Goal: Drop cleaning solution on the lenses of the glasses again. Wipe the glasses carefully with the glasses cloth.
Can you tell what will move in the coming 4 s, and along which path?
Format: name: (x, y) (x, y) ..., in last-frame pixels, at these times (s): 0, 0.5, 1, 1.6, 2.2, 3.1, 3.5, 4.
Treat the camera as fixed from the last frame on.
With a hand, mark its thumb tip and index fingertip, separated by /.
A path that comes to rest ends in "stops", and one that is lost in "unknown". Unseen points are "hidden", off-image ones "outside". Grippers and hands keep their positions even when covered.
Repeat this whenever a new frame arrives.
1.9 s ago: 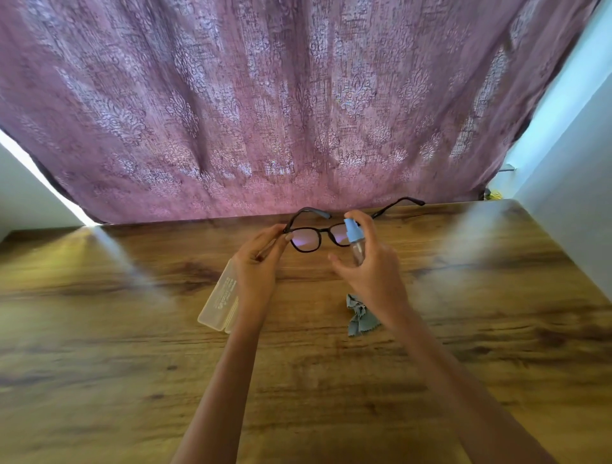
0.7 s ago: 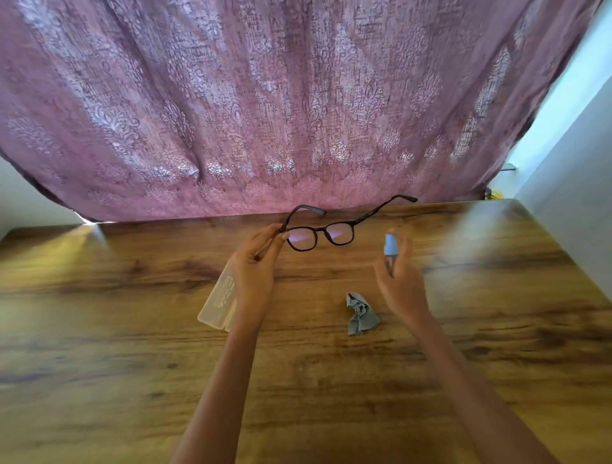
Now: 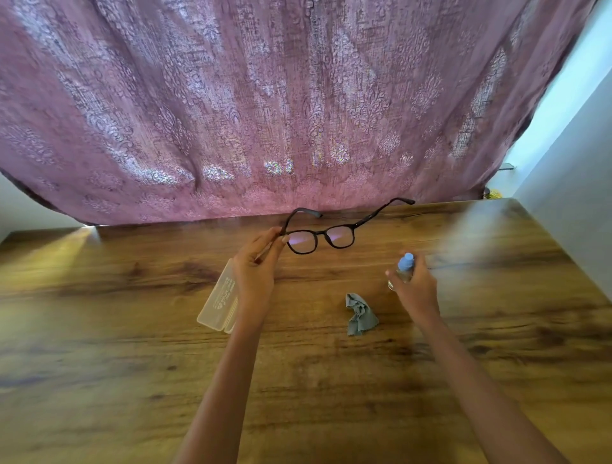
black-framed glasses: (320, 233) (326, 235) (322, 232) (323, 232) (335, 223) (338, 227) (333, 226) (331, 226)
grey-green glasses cloth: (361, 315) (361, 315) (361, 315) (353, 318) (317, 249) (309, 255) stops
left hand: (286, 239)/(281, 226) (289, 239)/(283, 226) (281, 247)/(284, 235) (283, 248)/(286, 235) (293, 247)/(294, 234) (296, 245)/(298, 235) (294, 243)/(295, 233) (291, 242)/(293, 233)
right hand: (388, 270)/(402, 254) (372, 227)/(377, 208) (361, 226)/(368, 210) (355, 304)/(350, 300) (323, 249)/(322, 224) (317, 254)/(313, 235) (321, 258)/(319, 239) (322, 257)/(318, 240)

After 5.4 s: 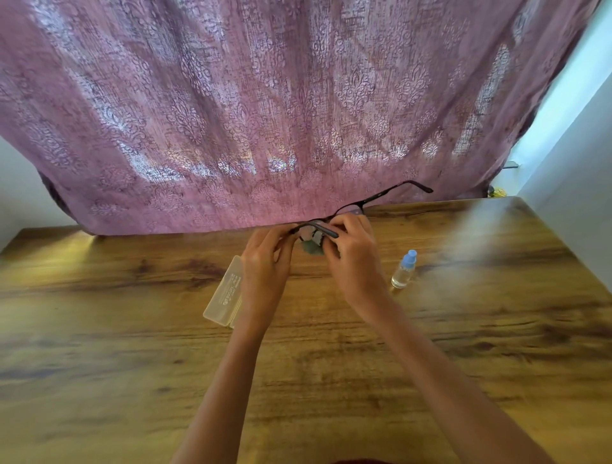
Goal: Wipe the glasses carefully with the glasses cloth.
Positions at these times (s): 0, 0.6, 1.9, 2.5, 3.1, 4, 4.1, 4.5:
black-framed glasses: (330, 218) (333, 218) (328, 218) (327, 221) (326, 226) (317, 240) stops
grey-green glasses cloth: (313, 242) (313, 254) (317, 244) (357, 232) (356, 235) (344, 242) stops
left hand: (294, 234)/(294, 226) (293, 234)/(295, 227) (289, 236)/(290, 225) (288, 238)/(290, 228) (269, 232)/(276, 217) (320, 233)/(319, 239) stops
right hand: (327, 240)/(325, 227) (326, 249)/(321, 236) (330, 237)/(328, 220) (363, 219)/(375, 212) (358, 227)/(367, 219) (347, 231)/(356, 220) (348, 230)/(353, 222) (345, 241)/(347, 221)

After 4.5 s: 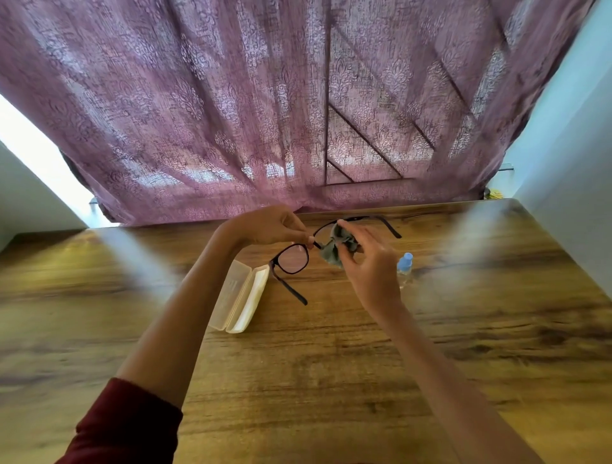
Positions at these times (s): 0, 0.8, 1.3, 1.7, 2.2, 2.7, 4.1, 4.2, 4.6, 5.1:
grey-green glasses cloth: (337, 246) (328, 255) (323, 258) (323, 246) (324, 241) (319, 250) (316, 258) (315, 253) (319, 258) (296, 293)
left hand: (316, 237)/(315, 244) (313, 235)/(314, 243) (313, 237)/(314, 245) (309, 236)/(310, 244) (313, 236)/(314, 243) (315, 234)/(317, 242) (311, 240)/(312, 246) (313, 242)/(314, 247) (307, 238)/(310, 244) (302, 240)/(293, 253)
right hand: (340, 244)/(342, 224) (336, 252)/(333, 236) (331, 253)/(326, 239) (334, 246)/(333, 228) (335, 244)/(334, 226) (330, 248)/(327, 232) (326, 258)/(320, 241) (325, 255)/(320, 237) (331, 262)/(326, 246) (295, 283)/(296, 268)

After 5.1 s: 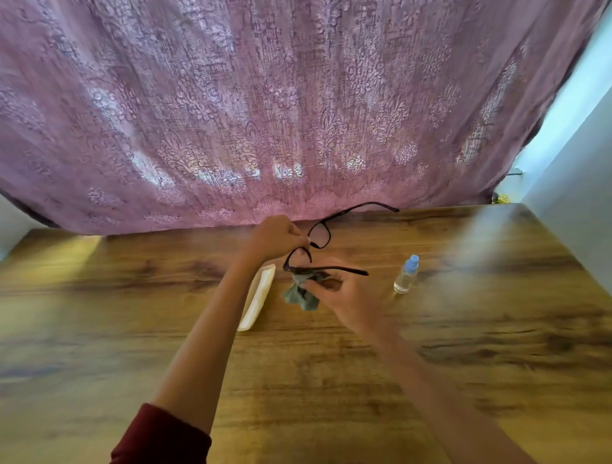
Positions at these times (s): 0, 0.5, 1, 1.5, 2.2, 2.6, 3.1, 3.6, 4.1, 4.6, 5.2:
black-framed glasses: (310, 245) (312, 252) (312, 253) (310, 262) (313, 262) (307, 257) (294, 248) (308, 255) (308, 250) (321, 237) (321, 236)
grey-green glasses cloth: (302, 292) (317, 271) (323, 262) (333, 260) (344, 266) (366, 258) (382, 262) (325, 269) (333, 261) (348, 250) (327, 271)
left hand: (309, 240)/(300, 253) (303, 233)/(288, 251) (313, 252)/(316, 243) (315, 256)/(317, 249) (318, 255)/(319, 248) (305, 249)/(305, 244) (287, 238)/(288, 231) (313, 225)/(310, 230) (301, 243)/(309, 249) (294, 275)/(299, 274) (321, 245)/(324, 248)
right hand: (302, 282)/(303, 267) (322, 252)/(320, 249) (331, 250)/(326, 241) (338, 250)/(331, 232) (348, 262)/(346, 248) (369, 252)/(371, 240) (379, 258)/(383, 247) (319, 260)/(325, 249) (334, 247)/(334, 242) (353, 235)/(346, 233) (320, 259)/(329, 249)

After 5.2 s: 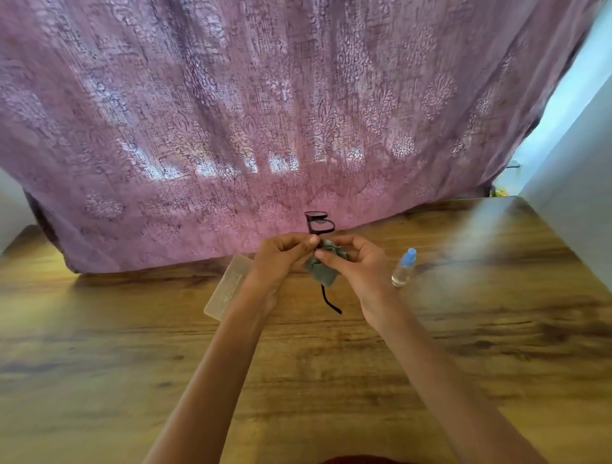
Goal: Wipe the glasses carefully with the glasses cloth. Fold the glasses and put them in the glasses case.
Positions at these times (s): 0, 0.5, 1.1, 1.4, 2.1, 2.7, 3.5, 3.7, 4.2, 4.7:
black-framed glasses: (318, 230) (309, 228) (294, 225) (296, 225) (328, 239) (332, 263) (327, 270) (327, 274) (320, 280) (320, 280)
grey-green glasses cloth: (324, 264) (318, 274) (320, 301) (349, 289) stops
left hand: (318, 239)/(321, 242) (307, 216)/(310, 222) (292, 210)/(294, 218) (291, 218)/(293, 221) (292, 255)/(303, 242) (290, 267)/(299, 258) (295, 254)/(295, 259) (293, 259)/(295, 263) (288, 270)/(293, 275) (290, 283)/(298, 279)
right hand: (317, 253)/(326, 243) (306, 262)/(315, 257) (307, 293)/(317, 287) (338, 279)/(345, 273) (366, 242)/(356, 249) (358, 248)/(360, 246) (359, 255)/(361, 249) (357, 262)/(356, 255) (348, 269)/(346, 264) (350, 263)/(350, 249)

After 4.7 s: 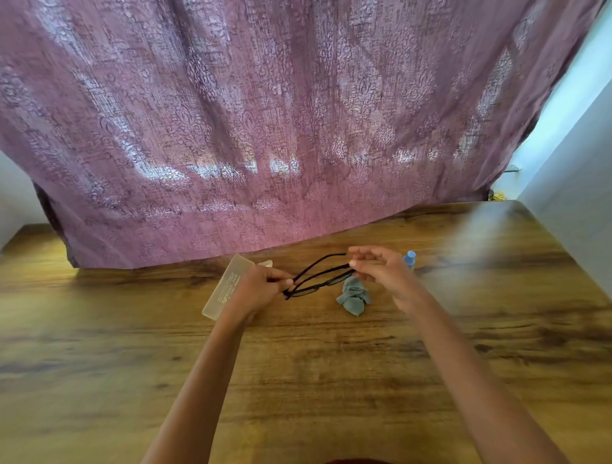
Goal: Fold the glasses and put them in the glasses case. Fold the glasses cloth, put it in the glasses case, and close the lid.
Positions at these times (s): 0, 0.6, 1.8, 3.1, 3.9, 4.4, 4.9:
black-framed glasses: (319, 282) (315, 289) (315, 277) (298, 304) (299, 302) (300, 296) (300, 296)
translucent plastic glasses case: (229, 288) (231, 287) (272, 296) (299, 297) (299, 294) (299, 290) (302, 290)
left hand: (289, 284)/(296, 281) (284, 288)/(290, 291) (244, 284)/(249, 275) (275, 279)/(286, 269) (282, 277)/(286, 265) (285, 274)/(285, 261) (295, 261)/(296, 249)
right hand: (349, 266)/(349, 251) (340, 273)/(334, 269) (346, 266)/(342, 262) (324, 298)/(329, 294) (334, 293)/(336, 289) (362, 288)/(359, 282) (354, 278)/(358, 276)

